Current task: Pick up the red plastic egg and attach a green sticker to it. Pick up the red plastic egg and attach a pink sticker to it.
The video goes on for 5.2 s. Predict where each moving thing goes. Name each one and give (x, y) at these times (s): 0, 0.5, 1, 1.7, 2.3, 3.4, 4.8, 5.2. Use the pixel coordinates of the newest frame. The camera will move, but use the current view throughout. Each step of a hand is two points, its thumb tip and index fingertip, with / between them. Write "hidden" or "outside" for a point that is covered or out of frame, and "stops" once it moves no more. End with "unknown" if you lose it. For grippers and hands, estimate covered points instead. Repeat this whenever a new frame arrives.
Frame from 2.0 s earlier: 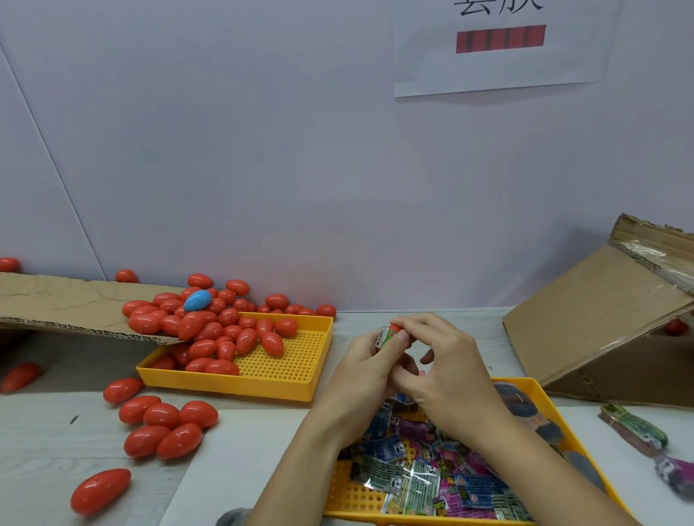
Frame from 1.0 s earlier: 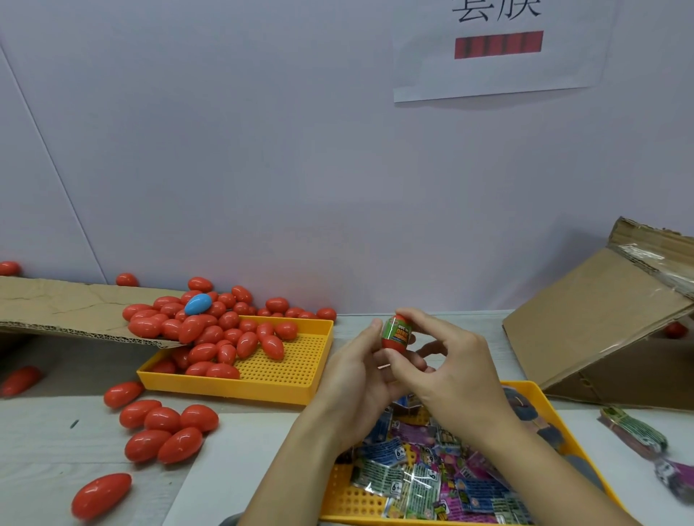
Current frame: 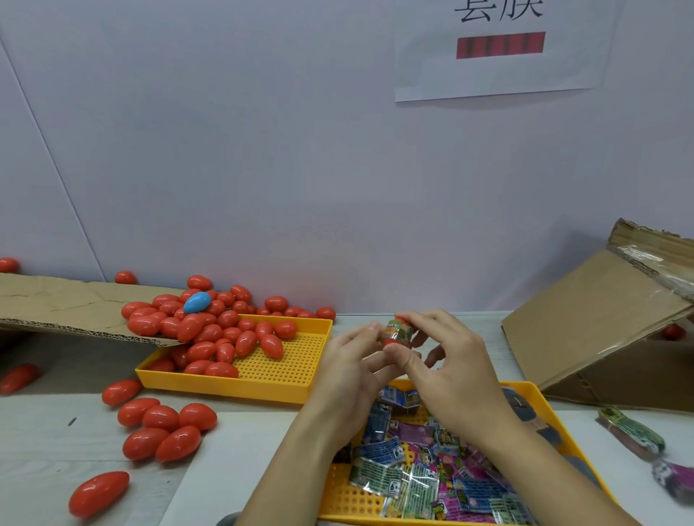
red plastic egg with green label: (397, 332) (392, 331) (426, 326) hidden hidden hidden hidden hidden
red plastic egg: (271, 345) (271, 345) (271, 345) (271, 345) (271, 345) (284, 354) (361, 354) (367, 362)
pink sleeve sticker: hidden hidden hidden hidden hidden hidden (414, 370) (404, 344)
left hand: (383, 323)/(402, 329) (384, 325)/(384, 319) (389, 316)/(391, 321) (377, 323)/(393, 326) (361, 338)/(379, 331) (287, 359)/(280, 339) (372, 339)/(380, 342) (393, 343)/(402, 356)
right hand: (388, 345)/(388, 313) (385, 347)/(398, 319) (419, 318)/(411, 338) (666, 198)/(631, 195) (413, 369)/(400, 381) (400, 406)/(400, 410) (407, 370)/(414, 374) (398, 346)/(403, 341)

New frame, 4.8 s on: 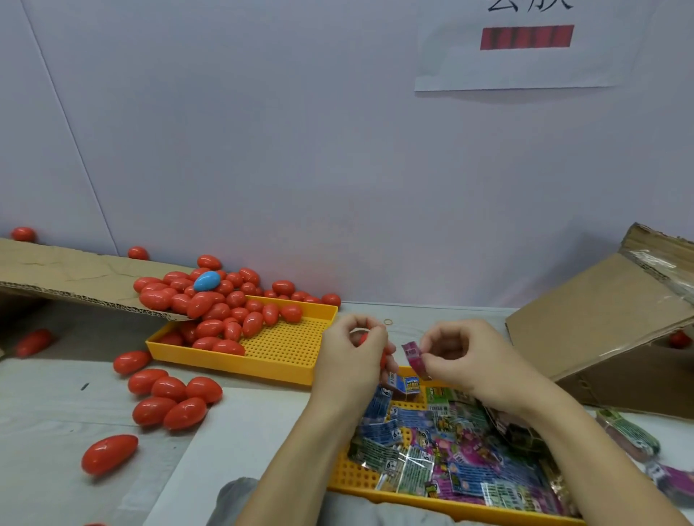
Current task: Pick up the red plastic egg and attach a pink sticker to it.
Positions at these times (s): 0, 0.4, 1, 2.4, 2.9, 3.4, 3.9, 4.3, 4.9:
red plastic egg: (365, 341) (371, 348) (366, 350) hidden hidden hidden hidden (366, 359) (378, 330)
pink sleeve sticker: (415, 359) (407, 333) (404, 336) (396, 334) (389, 334) (391, 328) (401, 323) (402, 324) (407, 319)
left hand: (376, 328)/(384, 330) (397, 332)/(405, 345) (397, 333)/(397, 333) (394, 327)/(393, 329) (383, 321)/(385, 328) (380, 323)/(390, 332) (373, 316)/(386, 328) (374, 334)/(382, 327) (382, 322)/(375, 312)
right hand: (409, 358)/(416, 363) (402, 335)/(407, 330) (401, 336)/(406, 328) (406, 324)/(400, 333) (398, 326)/(395, 334) (393, 327)/(388, 334) (407, 322)/(400, 337) (407, 323)/(398, 332) (411, 322)/(407, 324)

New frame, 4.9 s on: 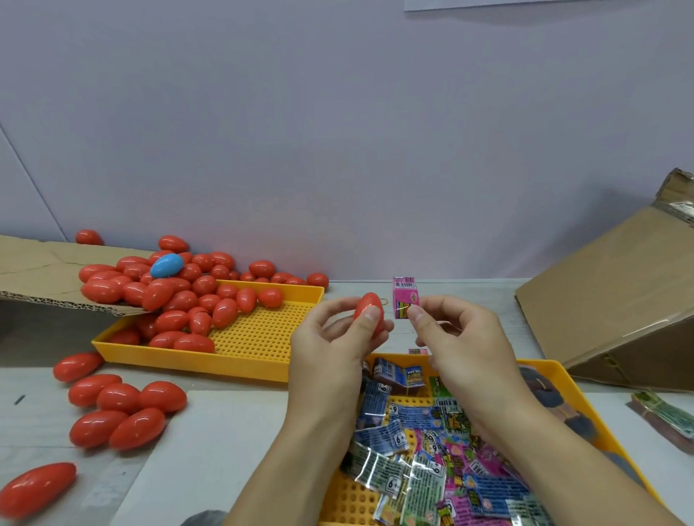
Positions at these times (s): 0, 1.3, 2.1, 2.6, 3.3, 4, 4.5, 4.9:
red plastic egg: (369, 313) (382, 319) (391, 323) (387, 324) (382, 311) (384, 317) (385, 323) (382, 325)
pink sleeve sticker: (404, 297) (396, 306) (405, 317) (406, 310) (393, 299) (390, 309) (386, 318) (383, 321)
left hand: (374, 304)/(365, 291) (401, 317)/(387, 299) (416, 337)/(397, 304) (413, 328)/(410, 300) (403, 318)/(391, 295) (397, 307)/(390, 301) (371, 299)/(408, 314) (365, 301)/(408, 315)
right hand: (410, 301)/(405, 304) (399, 300)/(395, 303) (412, 296)/(398, 305) (405, 303)/(397, 304) (371, 332)/(388, 303) (374, 340)/(377, 304) (371, 342)/(372, 296) (371, 348)/(365, 301)

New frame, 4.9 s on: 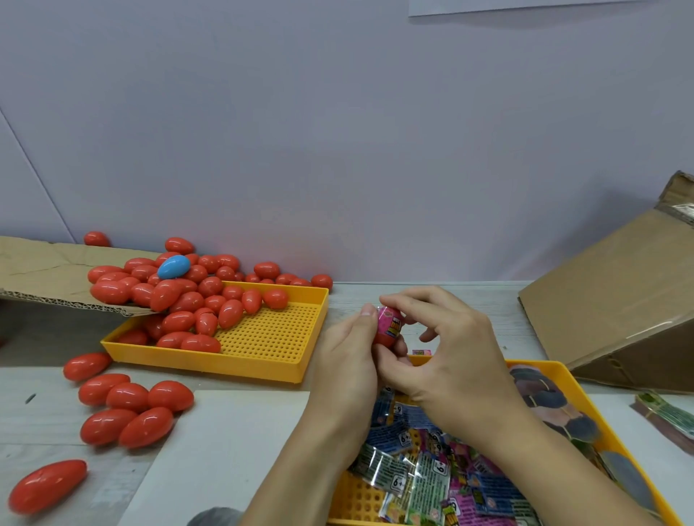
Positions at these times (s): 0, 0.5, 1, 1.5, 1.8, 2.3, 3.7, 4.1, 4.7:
red plastic egg: (387, 326) (381, 324) (391, 330) (386, 330) (386, 318) (396, 309) (393, 312) (381, 310) (426, 313)
pink sleeve sticker: (388, 322) (381, 318) (392, 325) (386, 326) (384, 314) (399, 308) (393, 315) (387, 315) (426, 311)
left hand: (370, 303)/(413, 316) (360, 292)/(406, 313) (386, 303)/(427, 317) (408, 321)/(420, 338) (404, 307)/(433, 328) (390, 299)/(407, 307) (381, 311)/(389, 307) (389, 308)/(374, 311) (371, 304)/(385, 318)
right hand: (376, 348)/(370, 303) (366, 343)/(371, 293) (377, 337)/(365, 321) (387, 365)/(374, 309) (378, 346)/(371, 303) (398, 329)/(382, 287) (390, 323)/(381, 288) (377, 325)/(381, 300) (421, 311)/(417, 313)

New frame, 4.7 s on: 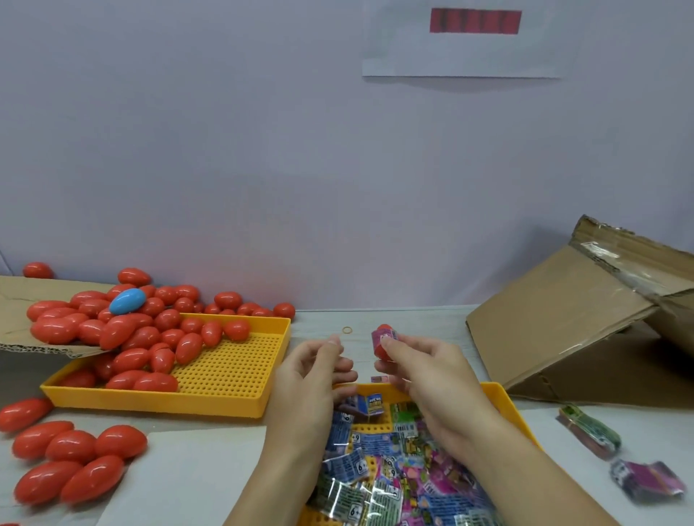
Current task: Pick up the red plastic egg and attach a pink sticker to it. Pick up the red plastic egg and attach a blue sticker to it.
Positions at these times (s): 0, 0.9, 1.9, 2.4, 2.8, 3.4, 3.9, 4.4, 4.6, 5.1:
red plastic egg: hidden hidden (172, 360) (195, 351) (352, 326) (363, 342) (349, 344) (365, 345) (359, 342) (293, 339)
left hand: (334, 335)/(347, 348) (341, 347)/(358, 352) (173, 366)/(168, 365) (209, 338)/(191, 339) (337, 317)/(351, 301) (355, 326)/(383, 325) (353, 330)/(397, 337) (352, 324)/(377, 338) (345, 330)/(380, 336) (291, 322)/(312, 325)
right hand: (380, 339)/(377, 342) (372, 365)/(367, 380) (395, 401)/(391, 418) (364, 432)/(362, 438) (374, 380)/(366, 351) (349, 369)/(355, 319) (338, 370)/(344, 321) (347, 366)/(353, 307) (345, 363)/(353, 308) (363, 365)/(353, 364)

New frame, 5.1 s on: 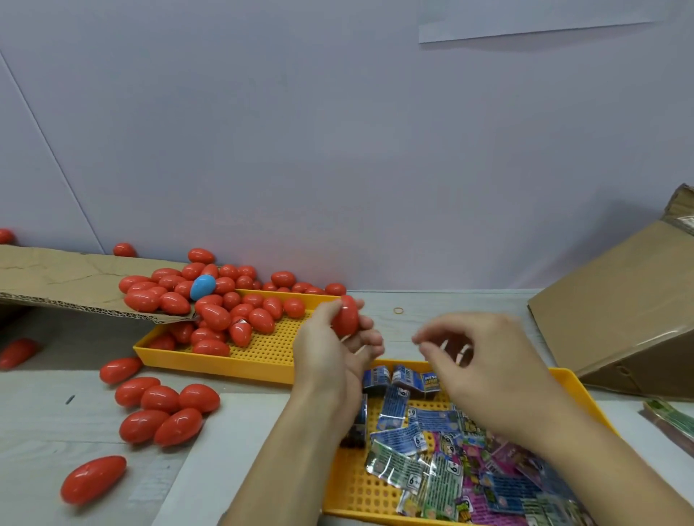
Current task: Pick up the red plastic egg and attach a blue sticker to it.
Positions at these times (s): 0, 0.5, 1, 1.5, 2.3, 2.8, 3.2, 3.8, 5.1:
red plastic egg: (346, 317) (336, 317) (362, 326) (378, 332) (385, 337) (383, 336) (372, 333) (390, 342) (411, 334)
blue sleeve sticker: (434, 420) (425, 420) (430, 333) (433, 327) (440, 331) (436, 332) (424, 329) (453, 310) (424, 320)
left hand: (344, 300)/(364, 304) (332, 301)/(354, 303) (380, 311)/(382, 316) (424, 324)/(417, 334) (442, 329)/(433, 334) (431, 325)/(429, 330) (414, 313)/(415, 320) (397, 307)/(401, 329) (444, 327)/(438, 321)
right hand: (417, 344)/(407, 342) (418, 414)/(419, 402) (425, 335)/(432, 342) (440, 328)/(436, 335) (434, 326)/(434, 334) (437, 329)/(443, 338) (433, 319)/(432, 325) (456, 309)/(447, 319) (436, 325)/(432, 322)

